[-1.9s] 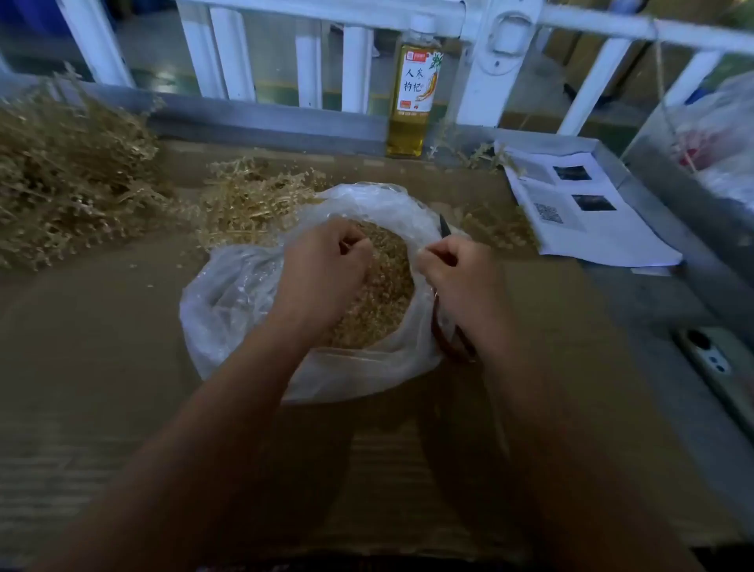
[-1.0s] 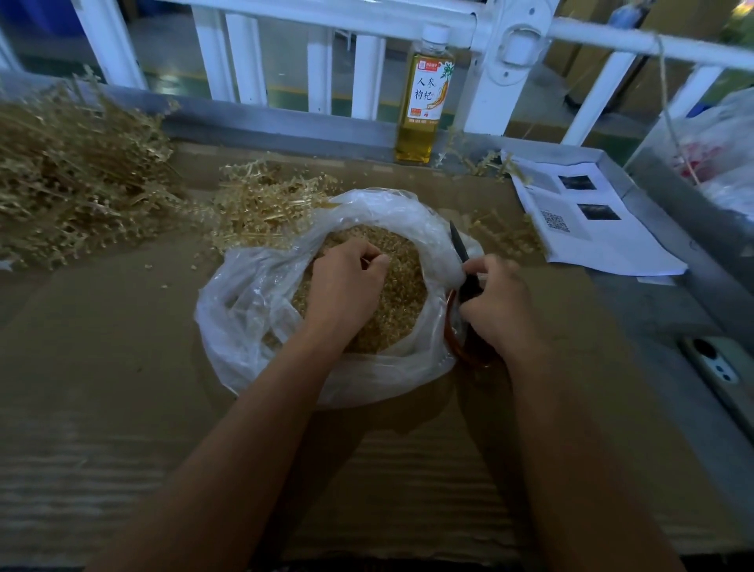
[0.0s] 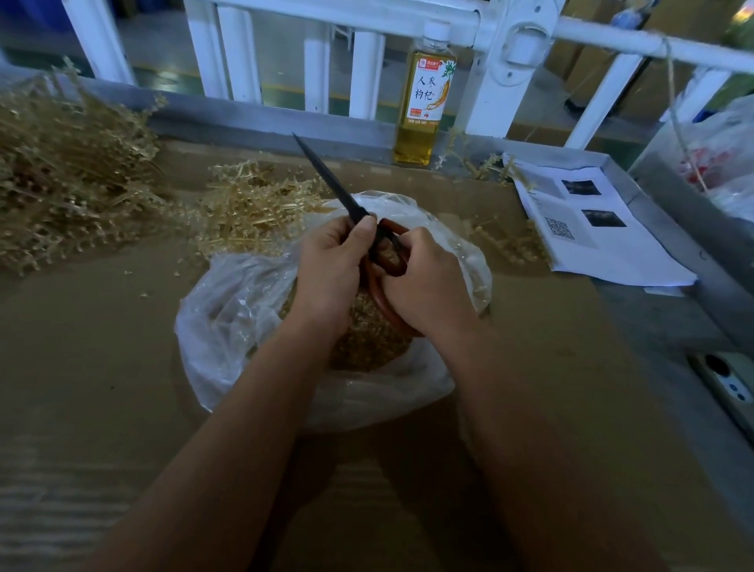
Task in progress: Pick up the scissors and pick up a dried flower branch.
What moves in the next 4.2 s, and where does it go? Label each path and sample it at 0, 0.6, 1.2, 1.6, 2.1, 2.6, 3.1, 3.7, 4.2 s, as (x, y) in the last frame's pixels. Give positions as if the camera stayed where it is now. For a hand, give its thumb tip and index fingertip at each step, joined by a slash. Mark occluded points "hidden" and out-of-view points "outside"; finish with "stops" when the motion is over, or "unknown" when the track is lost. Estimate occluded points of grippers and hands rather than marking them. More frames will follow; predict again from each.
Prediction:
red-handled scissors: (371, 230) (392, 228) (392, 228) (398, 224) (410, 189) (391, 181) (445, 169) (460, 177) (458, 178)
dried flower branch: hidden hidden hidden (260, 175) (300, 195) (297, 159) (382, 188) (384, 196) (393, 198)
small bunch of dried flower branches: (254, 209) (254, 209) (254, 209) (269, 191) (275, 205) (279, 193) (267, 195) (269, 190) (240, 162)
left hand: (364, 220)/(386, 231) (273, 225)/(277, 192) (318, 217)/(284, 209) (248, 154)/(262, 155) (289, 187)/(283, 187) (311, 186)/(319, 160) (320, 214)/(340, 177) (324, 233)/(306, 226) (219, 173)/(222, 157)
right hand: (368, 255)/(385, 238) (382, 258)/(399, 243) (380, 262)/(401, 245) (387, 251)/(401, 245) (373, 210)/(386, 219) (353, 201)/(364, 203) (392, 202)/(403, 190) (405, 210)/(419, 199) (402, 214)/(415, 204)

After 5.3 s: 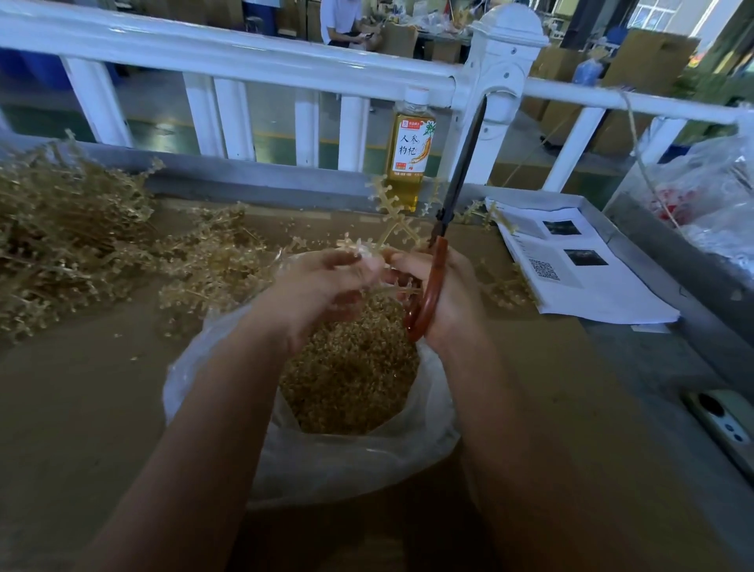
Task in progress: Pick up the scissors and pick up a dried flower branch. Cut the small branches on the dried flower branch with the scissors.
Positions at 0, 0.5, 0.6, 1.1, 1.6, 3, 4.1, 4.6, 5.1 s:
red-handled scissors: (439, 231) (421, 243) (423, 242) (426, 237) (430, 226) (393, 228) (405, 215) (373, 235) (348, 255)
dried flower branch: (379, 245) (343, 261) (341, 259) (345, 236) (342, 229) (318, 240) (297, 194) (286, 175) (273, 162)
left hand: (384, 267)/(376, 268) (327, 315)/(324, 306) (326, 318)/(321, 305) (321, 274)/(321, 256) (316, 267)/(320, 250) (313, 227)/(332, 226) (324, 214)/(328, 218) (312, 192)/(312, 197) (296, 185)/(301, 182)
right hand: (387, 258)/(391, 252) (370, 254)/(384, 261) (373, 252)/(381, 258) (365, 268)/(391, 251) (373, 252)/(395, 242) (342, 265)/(372, 247) (364, 214)/(364, 240) (346, 259)/(363, 281) (332, 284)/(341, 296)

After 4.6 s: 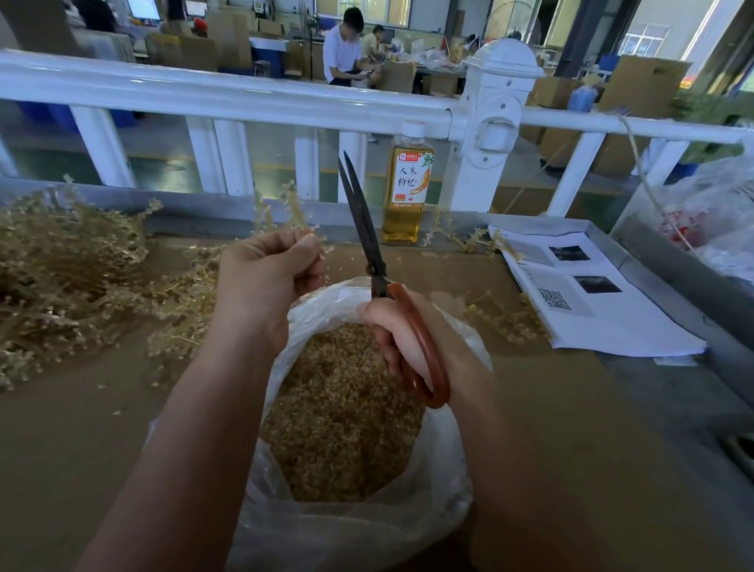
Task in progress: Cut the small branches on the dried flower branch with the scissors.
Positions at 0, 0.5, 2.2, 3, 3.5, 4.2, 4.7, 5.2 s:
red-handled scissors: (378, 281) (354, 302) (360, 292) (360, 289) (360, 289) (361, 289) (356, 290) (355, 294)
dried flower branch: (290, 224) (277, 211) (297, 203) (296, 203) (298, 202) (295, 200) (289, 201) (284, 203)
left hand: (316, 238)/(316, 245) (300, 232)/(305, 230) (324, 233)/(320, 233) (325, 233)/(322, 233) (328, 234)/(326, 234) (319, 227)/(325, 232) (310, 225)/(316, 238) (310, 225)/(316, 236)
right hand: (351, 304)/(370, 329) (337, 332)/(347, 345) (349, 331)/(358, 337) (344, 327)/(358, 331) unknown

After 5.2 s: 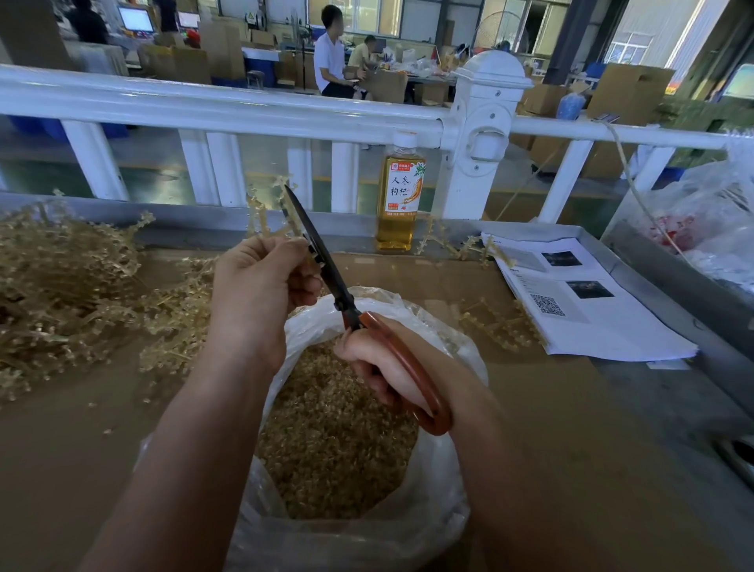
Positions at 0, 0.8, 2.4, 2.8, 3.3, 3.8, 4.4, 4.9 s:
dried flower branch: (276, 218) (293, 231) (286, 248) (269, 242) (291, 259) (299, 266) (301, 272) (305, 277)
left hand: (302, 239)/(308, 250) (311, 246)/(314, 256) (300, 245)/(292, 233) (293, 238)/(284, 232) (290, 242)/(288, 248) (305, 250)/(302, 258) stops
right hand: (328, 344)/(354, 358) (336, 343)/(345, 349) (326, 348)/(341, 359) (329, 351)/(342, 359) (334, 350)/(362, 365) (344, 344)/(361, 355) (340, 348)/(346, 360) unknown

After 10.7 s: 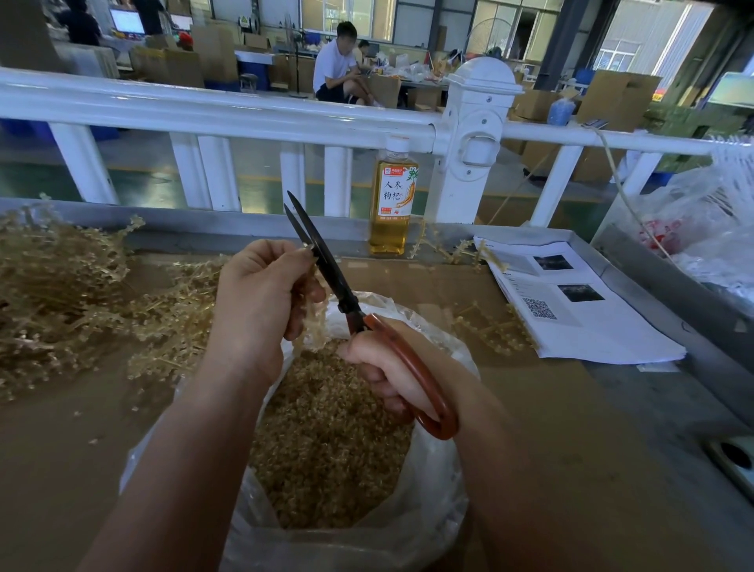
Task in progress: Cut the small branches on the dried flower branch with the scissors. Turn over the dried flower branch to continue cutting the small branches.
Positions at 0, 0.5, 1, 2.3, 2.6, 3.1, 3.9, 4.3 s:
red-handled scissors: hidden (355, 304) (361, 301) (454, 260) (450, 259) (453, 261) (362, 294) (356, 305)
dried flower branch: (313, 295) (324, 304) (330, 303) (372, 273) (360, 263) (366, 260) (316, 239) (308, 228)
left hand: (308, 247)/(309, 264) (319, 254)/(323, 273) (320, 257)/(326, 272) (356, 287)/(355, 323) (355, 309)/(360, 308) (363, 305)/(364, 305) (309, 258)/(309, 257) (299, 250)/(303, 251)

